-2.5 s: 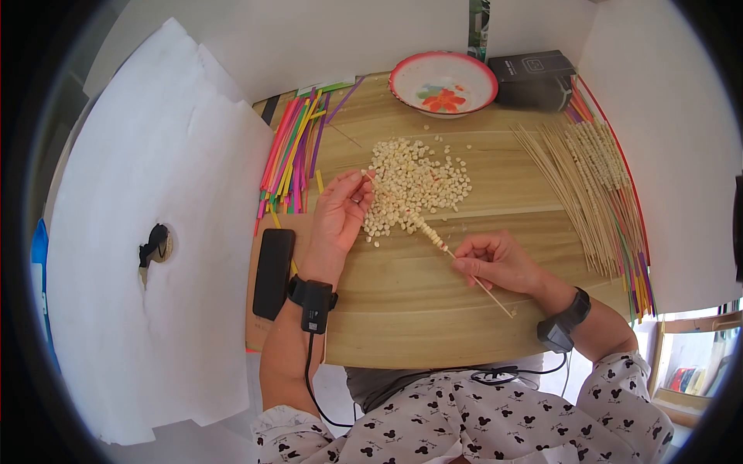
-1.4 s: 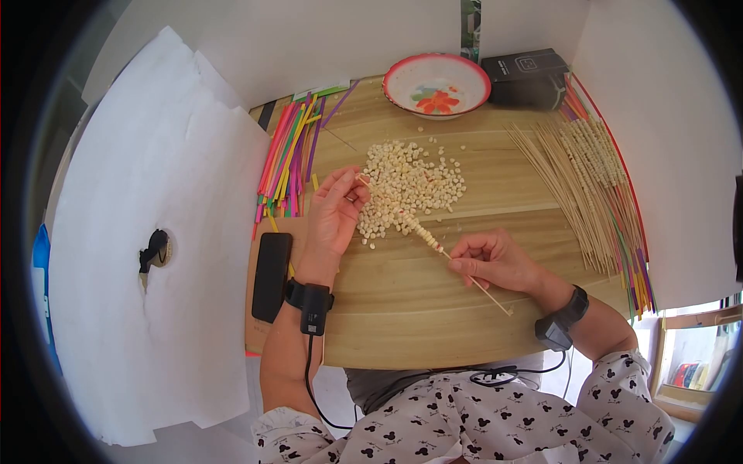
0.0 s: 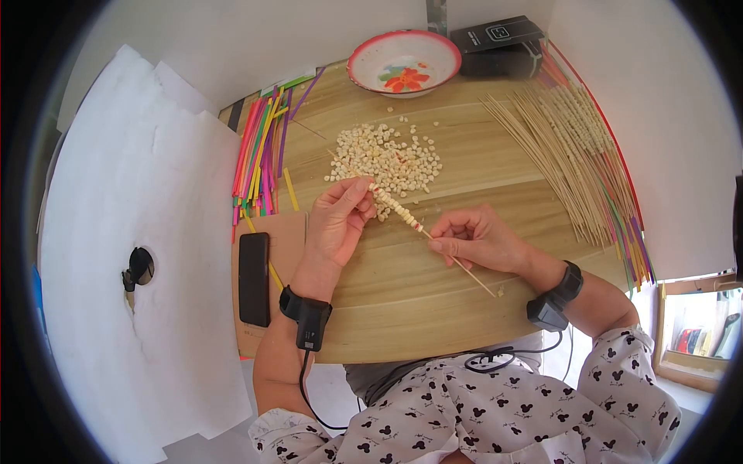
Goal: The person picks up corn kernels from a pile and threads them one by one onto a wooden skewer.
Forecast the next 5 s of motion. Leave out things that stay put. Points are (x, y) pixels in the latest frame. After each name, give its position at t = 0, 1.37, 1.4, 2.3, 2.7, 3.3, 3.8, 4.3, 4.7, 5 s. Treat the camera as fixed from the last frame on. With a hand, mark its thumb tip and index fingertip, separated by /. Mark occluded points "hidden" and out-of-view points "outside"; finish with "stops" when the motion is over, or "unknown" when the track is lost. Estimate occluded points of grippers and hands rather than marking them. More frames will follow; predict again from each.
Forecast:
pale corn kernel: hidden hidden hidden (332, 167) (334, 166) (336, 167) (350, 171) (368, 179) (377, 184) (378, 184)
left hand: (360, 183)/(369, 179) (347, 177)/(346, 174) (342, 174)/(342, 170) (331, 173)/(331, 163) (333, 173)/(331, 163) (335, 174)/(334, 164) (348, 177)/(345, 166) (364, 186)/(363, 174) (372, 191)/(372, 179) (374, 191)/(375, 179)

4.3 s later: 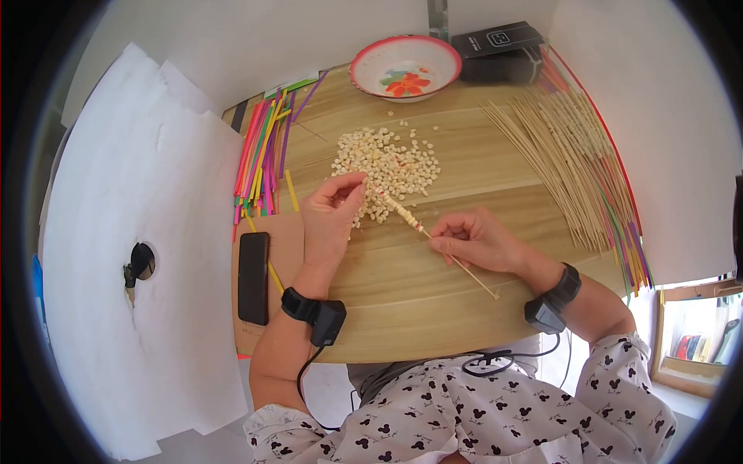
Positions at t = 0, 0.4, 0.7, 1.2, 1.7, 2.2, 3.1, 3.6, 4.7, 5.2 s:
wooden skewer with corn kernels: (423, 231) (421, 229) (423, 230) (425, 231) (423, 228) (426, 214) (435, 225) (436, 223) (411, 247) (408, 245)
pale corn kernel: hidden hidden hidden hidden hidden hidden hidden (385, 219) (331, 178) (327, 179)
left hand: (363, 188)/(362, 176) (371, 193)/(371, 181) (372, 193)/(373, 182) (372, 194)/(374, 183) (371, 193)/(369, 182) (357, 182)/(352, 167) (364, 225)/(362, 217) (382, 223)/(380, 213) (330, 186)/(329, 170) (327, 185)/(325, 170)
right hand: (434, 242)/(435, 249) (433, 244)/(434, 248) (434, 244)/(435, 248) (436, 243)/(439, 248) (434, 243)/(436, 248) (439, 229)/(440, 235) (440, 234)/(440, 239) (439, 229)/(441, 235) (428, 266)/(433, 270) (429, 265)/(432, 270)

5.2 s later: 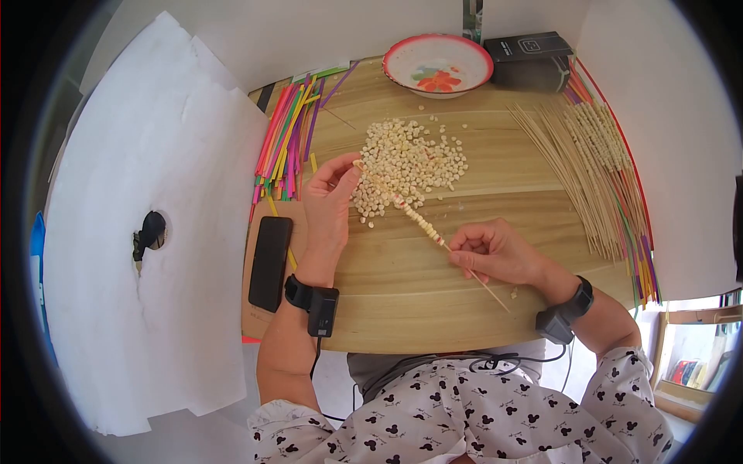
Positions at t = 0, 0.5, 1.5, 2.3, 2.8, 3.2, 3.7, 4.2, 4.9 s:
wooden skewer with corn kernels: (435, 235) (435, 236) (438, 236) (444, 230) (444, 230) (444, 229) (463, 212) (462, 214) (442, 232)
pale corn kernel: (358, 164) (357, 164) (363, 165) (390, 177) (400, 182) (401, 182) hidden hidden hidden
left hand: (357, 169)/(357, 155) (357, 170)/(356, 156) (360, 174)/(361, 161) (385, 188)/(388, 169) (391, 192)/(397, 176) (392, 192)/(399, 176) (401, 196)/(403, 181) (419, 210)/(418, 203) (344, 164)/(349, 151)
right hand: (454, 257)/(456, 263) (453, 256)/(455, 261) (454, 256)/(456, 261) (456, 248)/(458, 254) (457, 245)/(460, 252) (456, 246)/(459, 253) (467, 221)/(468, 229) (466, 223)/(469, 230) (461, 251)/(461, 256)

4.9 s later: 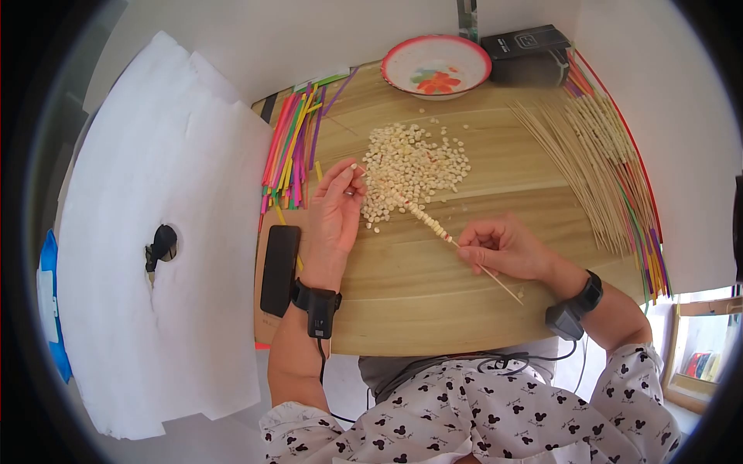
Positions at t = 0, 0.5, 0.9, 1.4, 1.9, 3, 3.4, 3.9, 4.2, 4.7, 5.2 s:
wooden skewer with corn kernels: (445, 235) (440, 236) (442, 235) (442, 234) (442, 234) (442, 232) (440, 229) (442, 228) (446, 230) (465, 212) (463, 215)
pale corn kernel: (354, 167) (354, 167) (356, 167) (357, 167) (357, 166) (362, 166) (369, 174) (391, 184) (394, 182) hidden hidden
left hand: (346, 172)/(350, 159) (346, 171)/(354, 159) (347, 172)/(354, 159) (350, 173)/(356, 159) (351, 173)/(355, 160) (352, 174)/(364, 162) (358, 177)/(367, 170) (380, 185)/(387, 179) (384, 186)/(392, 179) (413, 211)/(414, 202) (418, 214)/(416, 208)
right hand: (464, 253)/(465, 258) (463, 256)/(462, 259) (462, 255)/(461, 258) (462, 253)/(461, 256) (462, 252)/(461, 255) (462, 252)/(461, 254) (461, 250)/(462, 252) (462, 249)/(464, 253) (462, 249)/(463, 253) (471, 220)/(470, 226) (468, 225)/(469, 229)

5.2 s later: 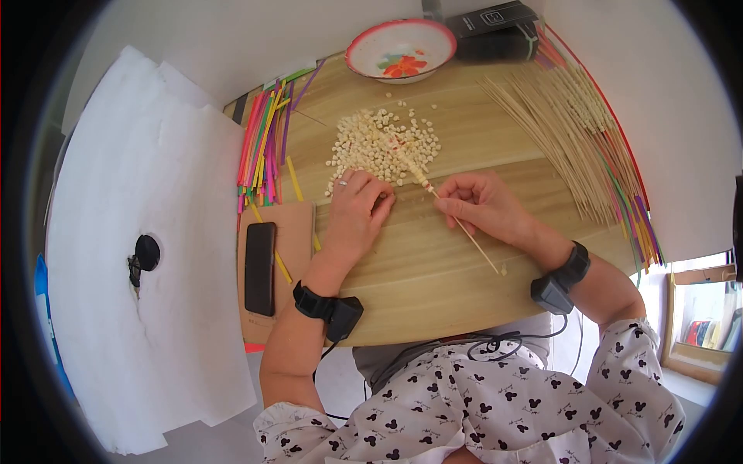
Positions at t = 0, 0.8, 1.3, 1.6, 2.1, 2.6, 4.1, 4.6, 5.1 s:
wooden skewer with corn kernels: (434, 194) (415, 218) (416, 219) (416, 218) (416, 218) (417, 222) (422, 219) (426, 221) (430, 222)
pale corn kernel: hidden (317, 160) (325, 161) (325, 161) (327, 163) (325, 166) (332, 162) stops
left hand: (389, 198)/(386, 192) (316, 166)/(313, 154) (326, 167)/(325, 153) (327, 167)/(325, 154) (328, 168)/(327, 155) (327, 171)/(326, 159) (332, 168)/(331, 155) (328, 168)/(327, 156) (317, 163)/(321, 150)
right hand: (440, 204)/(442, 208) (436, 235)/(436, 238) (436, 236)/(434, 237) (436, 236)/(436, 237) (436, 235)/(436, 237) (435, 239)/(437, 241) (439, 234)/(439, 237) (443, 237)/(443, 240) (446, 241)/(447, 241)

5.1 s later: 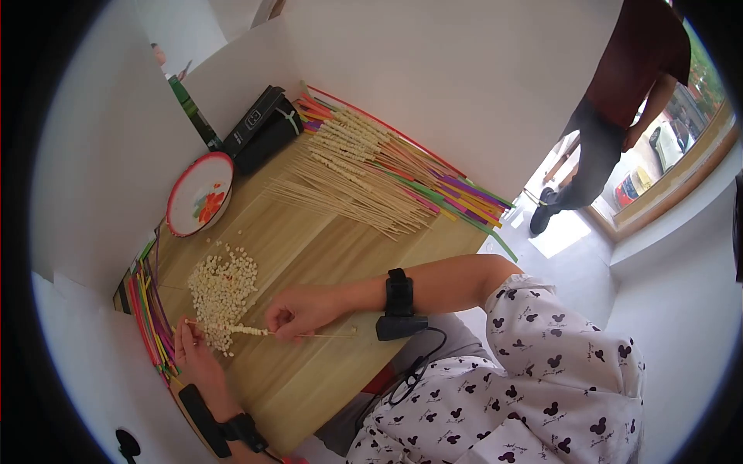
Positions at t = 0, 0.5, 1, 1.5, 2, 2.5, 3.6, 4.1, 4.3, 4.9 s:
wooden skewer with corn kernels: (265, 333) (261, 334) (261, 332) (265, 327) (260, 329) (264, 312) (263, 336) stops
pale corn kernel: (189, 320) (187, 320) (190, 319) (204, 318) (205, 318) hidden hidden hidden hidden hidden
left hand: (184, 327)/(182, 316) (185, 328)/(185, 314) (186, 326)/(187, 315) (199, 325)/(202, 314) (204, 326)/(204, 314) (229, 328)/(227, 323) (193, 329)/(189, 319) stops

